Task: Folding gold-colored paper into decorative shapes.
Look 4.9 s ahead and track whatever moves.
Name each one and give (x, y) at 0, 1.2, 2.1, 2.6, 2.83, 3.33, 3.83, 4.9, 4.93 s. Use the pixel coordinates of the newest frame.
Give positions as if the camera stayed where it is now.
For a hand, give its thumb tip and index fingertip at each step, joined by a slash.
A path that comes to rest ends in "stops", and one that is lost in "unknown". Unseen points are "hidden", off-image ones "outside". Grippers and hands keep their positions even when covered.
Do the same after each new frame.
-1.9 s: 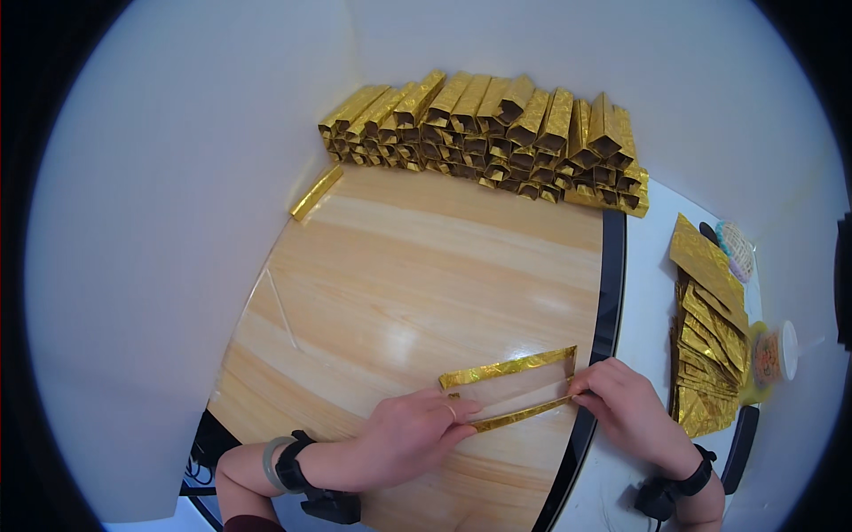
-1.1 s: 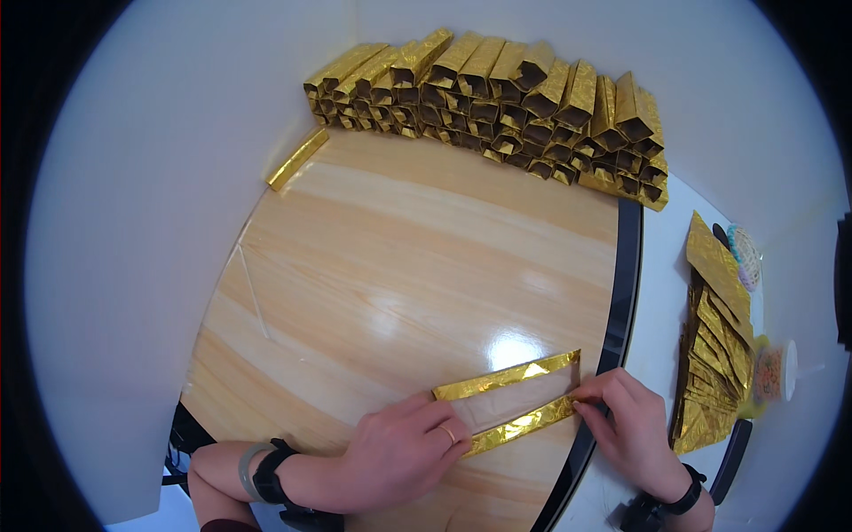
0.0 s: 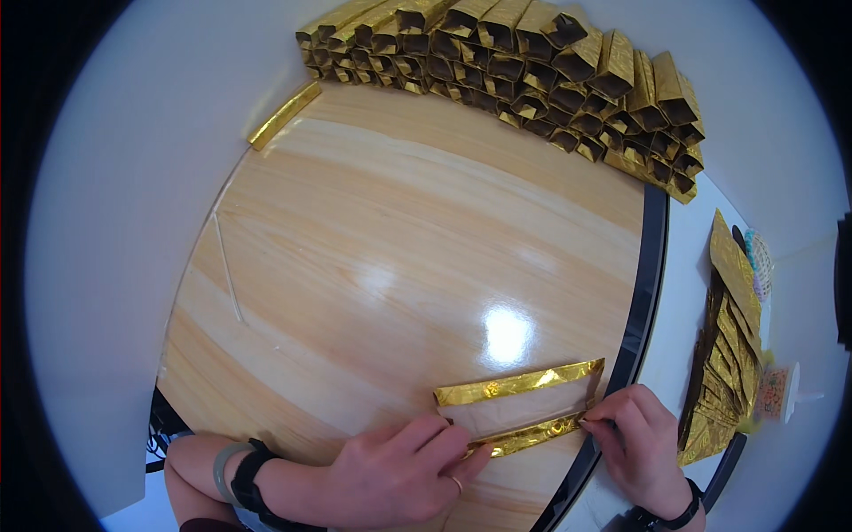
gold foil paper sheet: (522, 410) (518, 408) (515, 382) (514, 385) (513, 386) (510, 386) (512, 387) (512, 373) (510, 373)
left hand: (456, 455)/(478, 450) (446, 450)/(452, 436) (443, 423)/(450, 414) (430, 428)/(451, 416) (437, 426)/(482, 416) (446, 438)/(466, 423) (431, 452)/(460, 423) (445, 436)/(498, 408) (447, 431)/(500, 407)
right hand: (591, 425)/(598, 418) (588, 426)/(602, 417) (583, 404)/(599, 387) (583, 401)/(597, 390) (583, 399)/(597, 389) (586, 404)/(596, 393) (588, 414)/(593, 401) (551, 449)/(540, 404) (551, 448)/(540, 403)

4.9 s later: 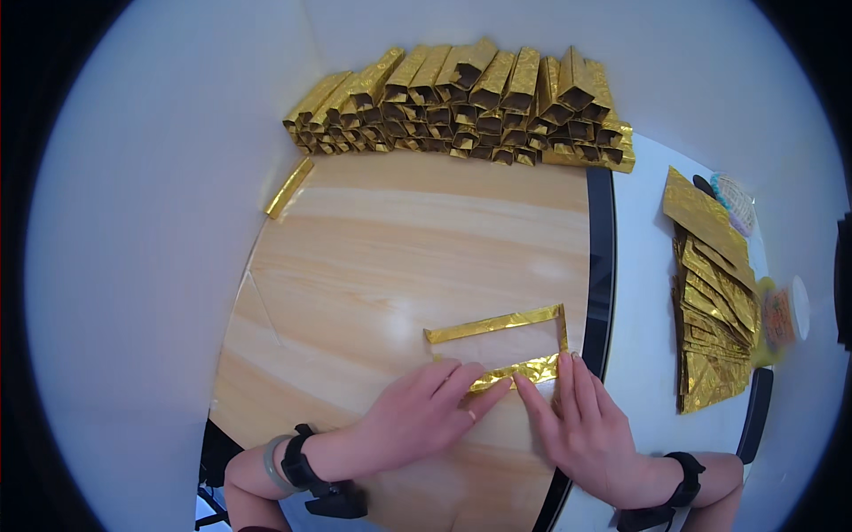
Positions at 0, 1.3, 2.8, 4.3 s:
left hand: (457, 410)/(495, 380) (446, 396)/(481, 375) (406, 384)/(452, 391) (465, 389)/(491, 378)
right hand: (555, 415)/(531, 373) (544, 397)/(523, 354) (575, 398)/(557, 358) (518, 442)/(525, 381)

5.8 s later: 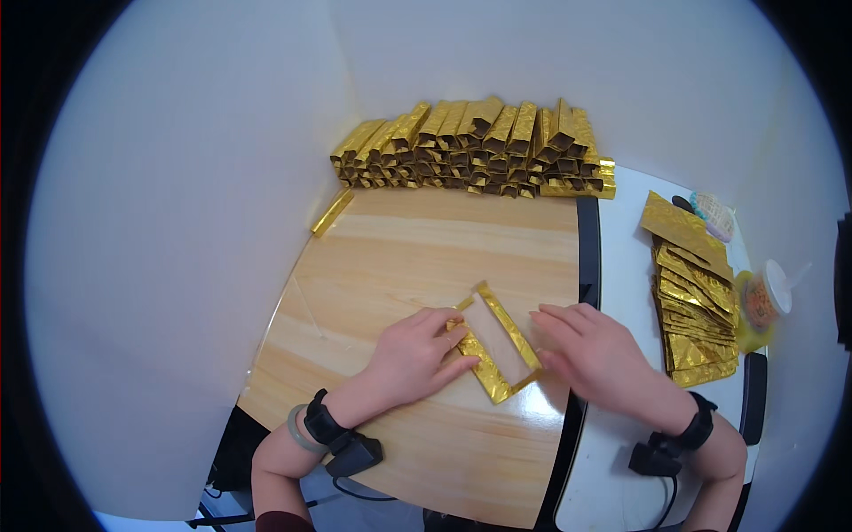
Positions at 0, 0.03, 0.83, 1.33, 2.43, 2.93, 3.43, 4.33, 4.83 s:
gold foil paper sheet: (494, 342) (494, 346) (487, 369) (479, 361) (483, 347) (482, 356) (487, 372) (489, 366) (494, 368)
left hand: (471, 361)/(465, 332) (471, 363)/(467, 333) (467, 383)/(491, 348) (457, 367)/(485, 349) (460, 367)/(488, 331) (461, 369)/(489, 336) (458, 377)/(489, 344) (446, 387)/(476, 355) (443, 393)/(441, 391)
right hand: (536, 385)/(528, 353) (546, 358)/(542, 329) (545, 369)/(537, 352) (545, 363)/(527, 346) (545, 351)/(535, 327) (544, 348)/(532, 340) (547, 361)/(541, 350) (555, 355)/(538, 339) (555, 363)/(544, 346)

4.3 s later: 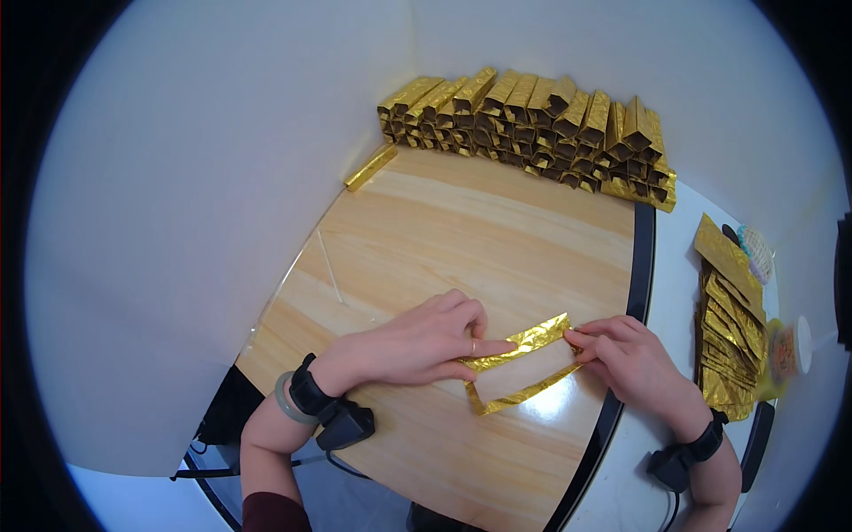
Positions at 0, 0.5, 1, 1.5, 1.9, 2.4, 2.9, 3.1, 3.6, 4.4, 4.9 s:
left hand: (472, 381)/(510, 351) (468, 387)/(466, 385) (484, 409)/(488, 394) (483, 396)/(490, 386) (478, 399)/(489, 386) (464, 402)/(494, 384) (461, 397)/(515, 373) (462, 398)/(512, 373) (466, 392)/(501, 367) (490, 379)/(500, 355) (474, 377)/(482, 362)
right hand: (590, 365)/(577, 345) (590, 374)/(584, 354) (581, 361)/(584, 348) (579, 359)/(580, 343) (579, 357)/(581, 342) (577, 352)/(584, 341) (578, 354)/(584, 336) (566, 368)/(560, 320) (555, 395)/(554, 327) (585, 390)/(561, 365) (575, 389)/(557, 370)

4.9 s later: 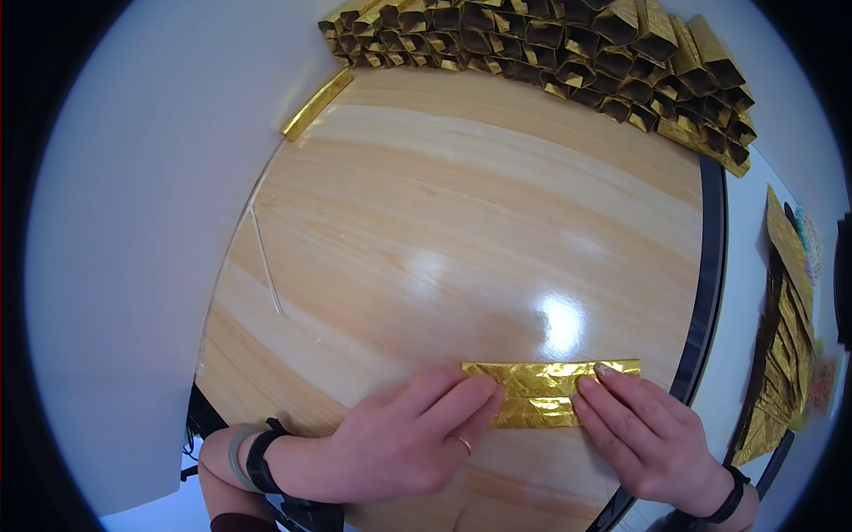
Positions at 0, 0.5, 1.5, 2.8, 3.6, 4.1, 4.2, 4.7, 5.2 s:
gold foil paper sheet: (546, 395) (547, 395) (544, 393) (544, 380) (545, 372) (549, 372) (548, 372) (546, 361) (546, 353)
left hand: (470, 410)/(481, 398) (476, 412)/(507, 399) (480, 403)/(481, 395) (487, 385)/(476, 372) (485, 388)/(504, 379) (482, 410)/(502, 380) (481, 404)/(499, 378) (482, 381)/(474, 367) (477, 353)/(468, 333)
right hand: (605, 426)/(586, 405) (607, 420)/(589, 396) (541, 483)/(586, 385) (570, 469)/(626, 361) (610, 408)/(605, 376) (616, 410)/(610, 382) (615, 408)/(611, 384) (615, 370)/(622, 358) (620, 344)/(628, 328)

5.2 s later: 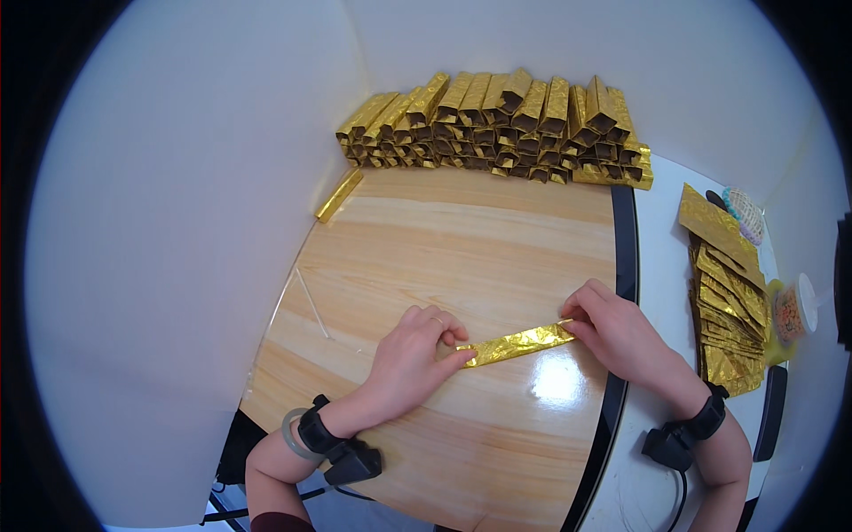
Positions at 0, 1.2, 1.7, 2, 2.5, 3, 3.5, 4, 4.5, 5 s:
left hand: (467, 352)/(460, 339) (471, 377)/(470, 377) (477, 383)/(514, 364) (481, 391)/(509, 359) (480, 386)/(522, 353) (477, 385)/(518, 347) (477, 384)/(484, 306) unknown
right hand: (568, 329)/(572, 317) (572, 359)/(563, 349) (571, 368)/(551, 354) (573, 358)/(556, 337) (557, 375)/(552, 308) (548, 376)/(544, 296) (513, 422)/(509, 337) (542, 389)/(539, 307) (552, 375)/(545, 303) (551, 369)/(536, 308)

